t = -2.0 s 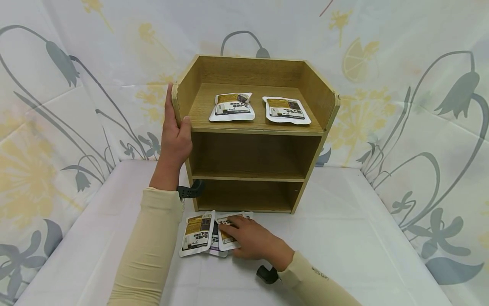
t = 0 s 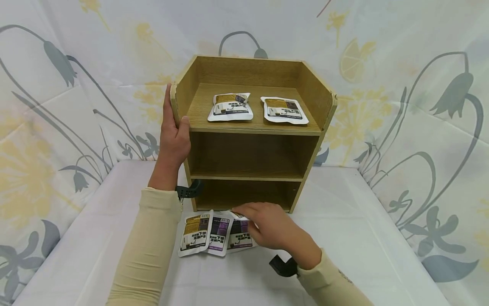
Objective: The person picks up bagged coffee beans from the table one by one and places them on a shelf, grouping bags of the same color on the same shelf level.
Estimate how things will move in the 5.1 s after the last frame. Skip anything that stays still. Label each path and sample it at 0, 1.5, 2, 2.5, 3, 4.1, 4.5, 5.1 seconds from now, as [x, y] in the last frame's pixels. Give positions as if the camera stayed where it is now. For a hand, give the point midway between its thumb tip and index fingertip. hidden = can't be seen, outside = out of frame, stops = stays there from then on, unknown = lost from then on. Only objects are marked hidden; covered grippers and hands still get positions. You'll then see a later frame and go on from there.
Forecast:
yellow and white coffee bag: [240, 216] [265, 184] [271, 177] [273, 177] [274, 178] [274, 165] [274, 162] [275, 159]
right hand: [243, 215] [276, 186] [280, 180] [280, 179] [276, 182] [271, 171] [271, 167] [270, 165]

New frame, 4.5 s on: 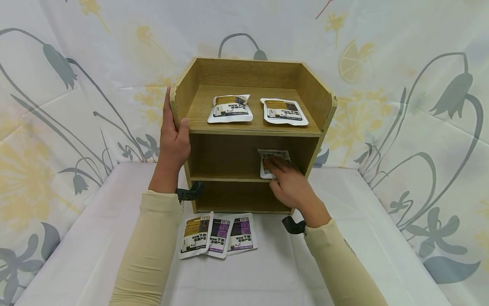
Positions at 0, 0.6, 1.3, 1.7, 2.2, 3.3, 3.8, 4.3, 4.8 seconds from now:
right hand: [271, 169] [270, 167] [271, 169] [263, 179] [250, 191] [215, 217] [203, 228] [196, 238] [192, 242]

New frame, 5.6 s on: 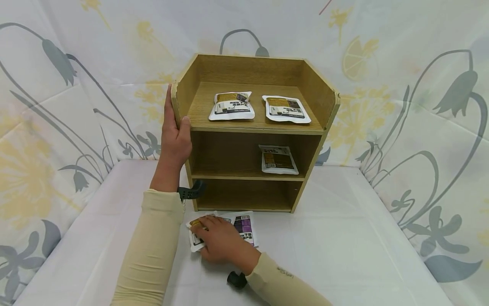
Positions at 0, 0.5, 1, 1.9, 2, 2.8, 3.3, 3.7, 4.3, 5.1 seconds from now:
yellow and white coffee bag: [199, 233] [205, 232] [214, 227] [226, 212] [228, 210] [236, 192] [235, 182] [234, 178] [232, 173] [231, 162]
right hand: [200, 236] [208, 231] [218, 225] [234, 212] [236, 210] [244, 192] [240, 183] [236, 180] [230, 178] [226, 168]

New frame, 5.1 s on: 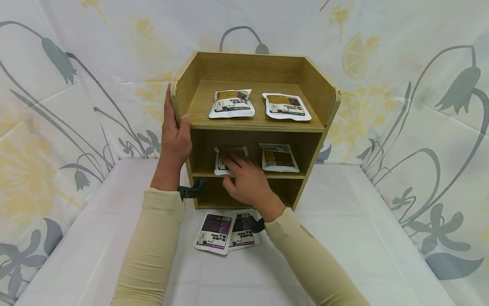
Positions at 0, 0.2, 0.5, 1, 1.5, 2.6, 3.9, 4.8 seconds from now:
right hand: [226, 166] [226, 163] [225, 160] [224, 163] [227, 177] [213, 218] [210, 237] [215, 233]

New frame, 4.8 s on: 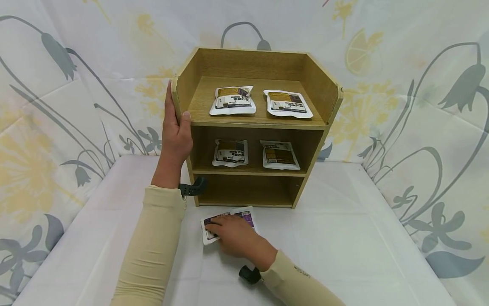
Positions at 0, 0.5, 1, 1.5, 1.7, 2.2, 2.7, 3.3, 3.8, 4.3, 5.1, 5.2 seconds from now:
purple and white coffee bag: [215, 229] [214, 222] [213, 211] [217, 200] [217, 199] [220, 196] [223, 191] stops
right hand: [215, 231] [218, 222] [219, 211] [222, 201] [223, 201] [222, 198] [220, 197] [219, 192] [217, 193] [220, 195] [226, 206] [227, 208]

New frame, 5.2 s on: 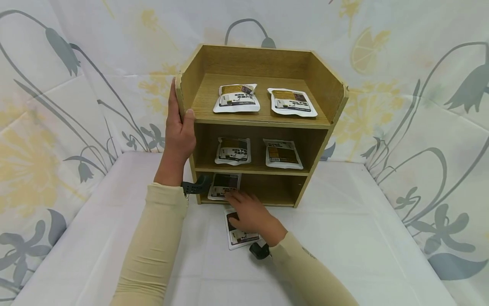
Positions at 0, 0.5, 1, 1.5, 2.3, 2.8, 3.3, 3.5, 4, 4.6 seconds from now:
purple and white coffee bag: [242, 229] [242, 229] [242, 229] [241, 229] [242, 228] [244, 224] [248, 221] [250, 217] [256, 205] [266, 199]
right hand: [229, 206] [233, 218] [233, 231] [237, 233] [243, 227] [245, 223] [248, 219] [250, 215] [260, 205] [268, 199]

